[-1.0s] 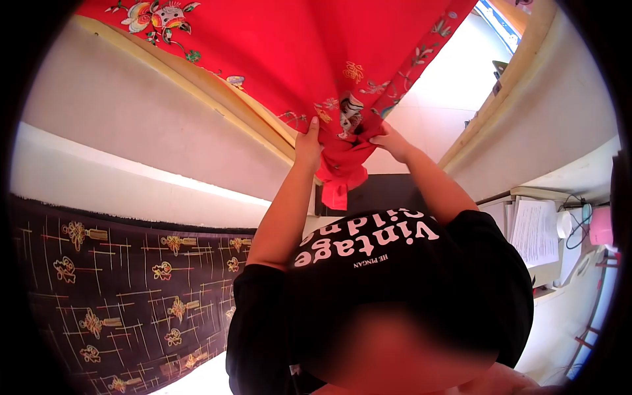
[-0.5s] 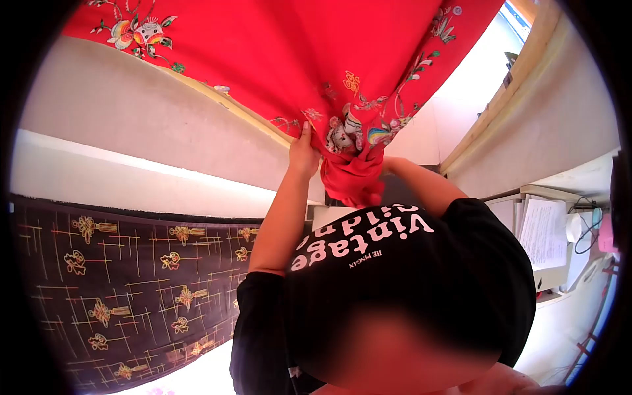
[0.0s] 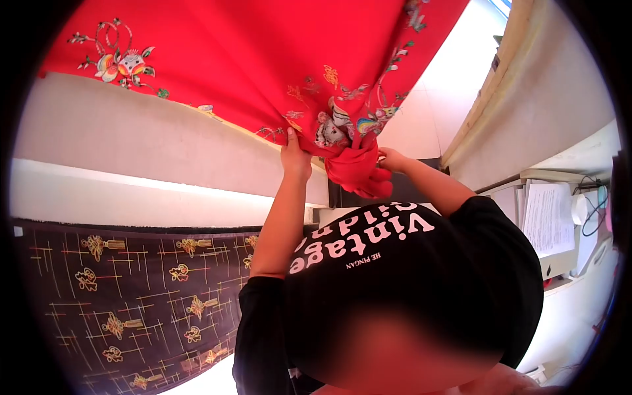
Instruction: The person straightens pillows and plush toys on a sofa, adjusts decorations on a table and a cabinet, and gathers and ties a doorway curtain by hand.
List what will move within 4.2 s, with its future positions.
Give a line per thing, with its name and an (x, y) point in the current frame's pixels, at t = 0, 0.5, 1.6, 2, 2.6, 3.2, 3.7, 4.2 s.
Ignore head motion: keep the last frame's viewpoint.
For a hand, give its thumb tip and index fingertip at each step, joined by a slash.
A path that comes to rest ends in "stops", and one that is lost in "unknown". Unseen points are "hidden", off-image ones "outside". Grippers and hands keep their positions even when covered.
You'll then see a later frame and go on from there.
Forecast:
red embroidered curtain: (286, 79) (263, 20) outside outside outside (160, 17) (206, 69) outside
left hand: (287, 128)/(296, 124) (333, 168)/(321, 148) (335, 158)/(345, 151) (327, 173)/(339, 166) (382, 184)/(383, 170) (261, 92)/(235, 95) (244, 44)/(235, 44) outside
right hand: (376, 164)/(370, 158) (363, 172)/(365, 172) (361, 172)/(356, 165) (366, 173)/(359, 167) (354, 170)/(354, 165) (400, 167)/(401, 167) (416, 120)/(415, 122) (432, 81)/(431, 83)

